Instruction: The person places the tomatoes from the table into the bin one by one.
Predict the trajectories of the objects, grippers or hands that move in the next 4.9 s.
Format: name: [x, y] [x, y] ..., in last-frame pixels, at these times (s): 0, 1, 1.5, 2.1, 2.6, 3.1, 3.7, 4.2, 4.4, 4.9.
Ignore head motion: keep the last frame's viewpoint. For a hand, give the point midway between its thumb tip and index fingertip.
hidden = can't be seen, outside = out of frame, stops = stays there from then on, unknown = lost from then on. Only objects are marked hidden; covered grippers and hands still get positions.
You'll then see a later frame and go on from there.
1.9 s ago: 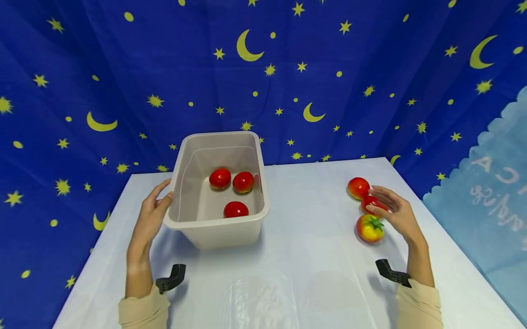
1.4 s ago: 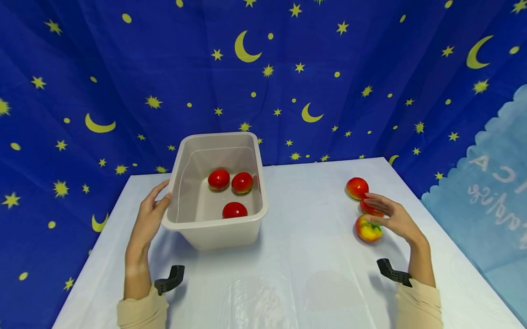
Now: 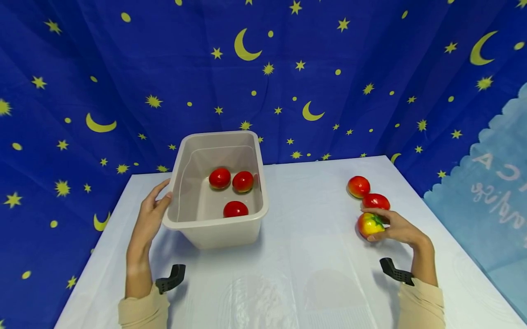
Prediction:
red and yellow tomato with green stem: [370, 226] [364, 222] [350, 218] [337, 204] [328, 188] [325, 186] [317, 176] [312, 173] [310, 170] [304, 166]
right hand: [363, 225] [357, 221] [343, 218] [330, 205] [322, 188] [319, 185] [311, 175] [306, 171] [304, 169] [298, 166]

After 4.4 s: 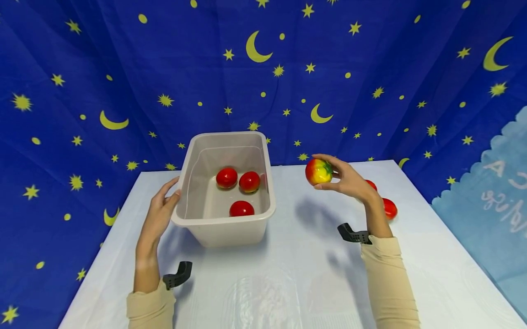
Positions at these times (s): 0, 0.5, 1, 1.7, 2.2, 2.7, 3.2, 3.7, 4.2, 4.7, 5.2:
red and yellow tomato with green stem: [319, 172] [313, 167] [305, 165] [292, 165] [281, 164] [263, 165] [251, 169] [246, 198] stops
right hand: [312, 171] [306, 168] [299, 165] [287, 164] [275, 164] [259, 165] [247, 170] [251, 169] [284, 166] [318, 171] [356, 182]

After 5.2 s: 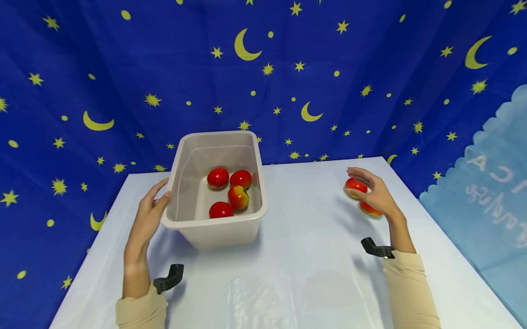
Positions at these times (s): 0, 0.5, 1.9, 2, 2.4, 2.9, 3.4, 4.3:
red tomato with yellow top: [370, 208] [370, 208] [354, 196] [349, 194] [325, 186] [291, 176] [279, 163] [232, 198]
right hand: [346, 180] [365, 192] [350, 195] [345, 194] [320, 186] [285, 176] [272, 164] [252, 160]

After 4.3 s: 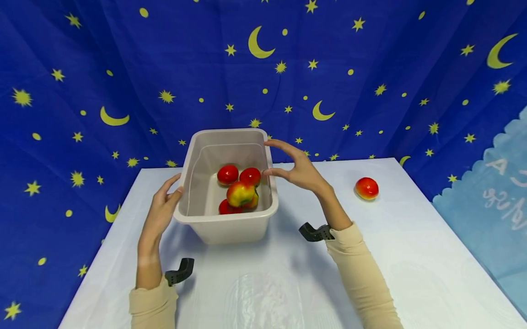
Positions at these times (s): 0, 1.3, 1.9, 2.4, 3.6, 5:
red tomato with yellow-orange side: [366, 189] [366, 189] [366, 189] [366, 189] [364, 188] [344, 161]
right hand: [264, 158] [349, 170] [371, 174] [372, 180] [367, 187] [349, 160]

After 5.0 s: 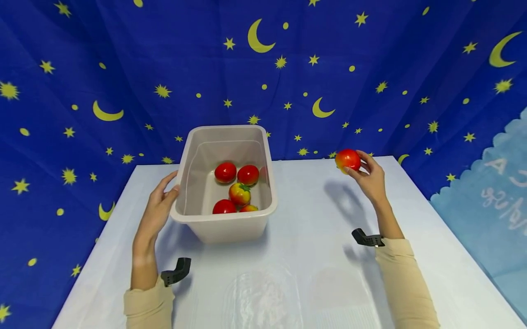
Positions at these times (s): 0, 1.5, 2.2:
red tomato with yellow-orange side: [348, 161] [250, 145] [234, 151]
right hand: [349, 159] [253, 143] [235, 149]

